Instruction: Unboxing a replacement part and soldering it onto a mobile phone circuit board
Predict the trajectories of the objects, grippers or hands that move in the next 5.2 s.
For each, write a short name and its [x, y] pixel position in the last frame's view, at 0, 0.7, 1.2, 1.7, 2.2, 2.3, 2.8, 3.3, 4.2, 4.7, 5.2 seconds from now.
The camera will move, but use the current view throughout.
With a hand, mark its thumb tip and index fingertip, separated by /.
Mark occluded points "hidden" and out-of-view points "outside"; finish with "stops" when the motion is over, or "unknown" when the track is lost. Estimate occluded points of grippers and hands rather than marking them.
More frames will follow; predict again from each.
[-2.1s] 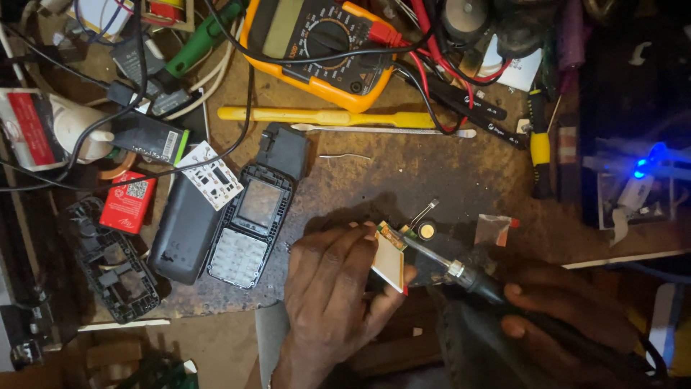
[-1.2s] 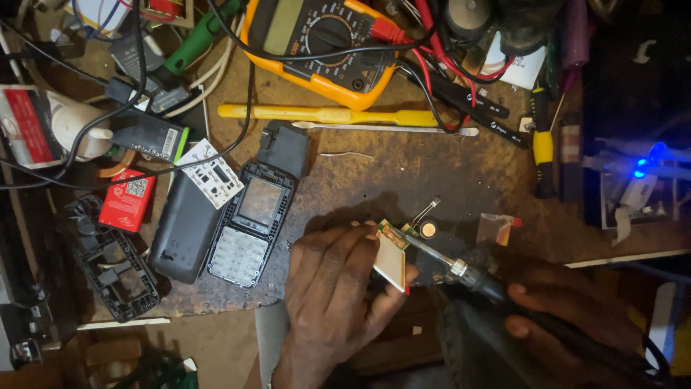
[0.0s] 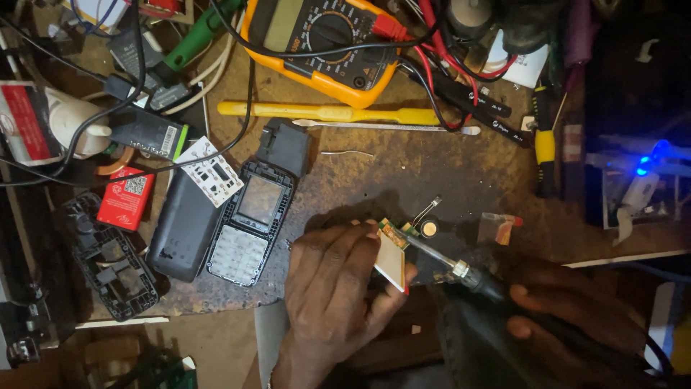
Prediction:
right hand: [513, 329]/[516, 285] [517, 328]/[518, 288] [518, 327]/[519, 291] [525, 330]/[523, 290] [529, 332]/[523, 289] [528, 331]/[522, 288] [529, 327]/[527, 292] [530, 325]/[528, 290] [524, 326]/[527, 289] stops

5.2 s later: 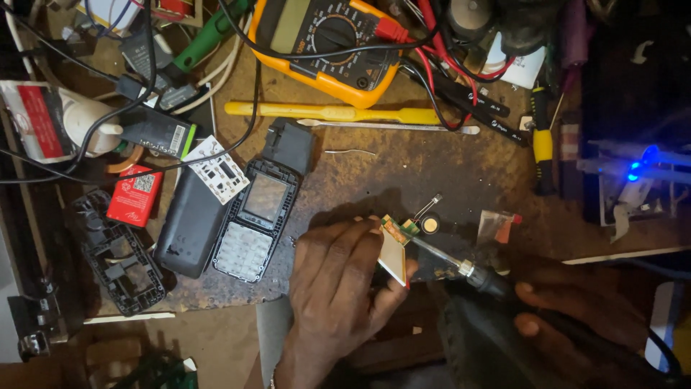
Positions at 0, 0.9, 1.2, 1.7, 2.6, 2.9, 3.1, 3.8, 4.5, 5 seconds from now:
right hand: [522, 324]/[521, 282] [510, 320]/[511, 279] [509, 320]/[512, 281] [511, 320]/[511, 281] [506, 320]/[511, 283] [509, 322]/[510, 281] [506, 321]/[508, 279] [515, 320]/[515, 284] [509, 322]/[511, 282] [508, 320]/[512, 283]

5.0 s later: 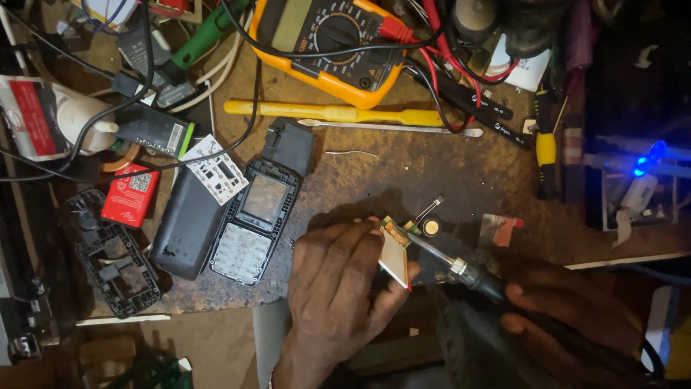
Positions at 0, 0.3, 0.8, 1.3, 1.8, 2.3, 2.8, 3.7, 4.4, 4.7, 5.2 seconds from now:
black-handled soldering iron: [490, 286] [490, 287] [493, 288] [493, 287] [496, 287] [497, 290] [497, 291] [502, 294] stops
right hand: [508, 325]/[513, 288] [509, 324]/[514, 288] [510, 325]/[515, 290] [512, 325]/[517, 289] [511, 325]/[514, 290] [515, 326]/[518, 291] [513, 322]/[519, 294] [521, 328]/[524, 294] stops

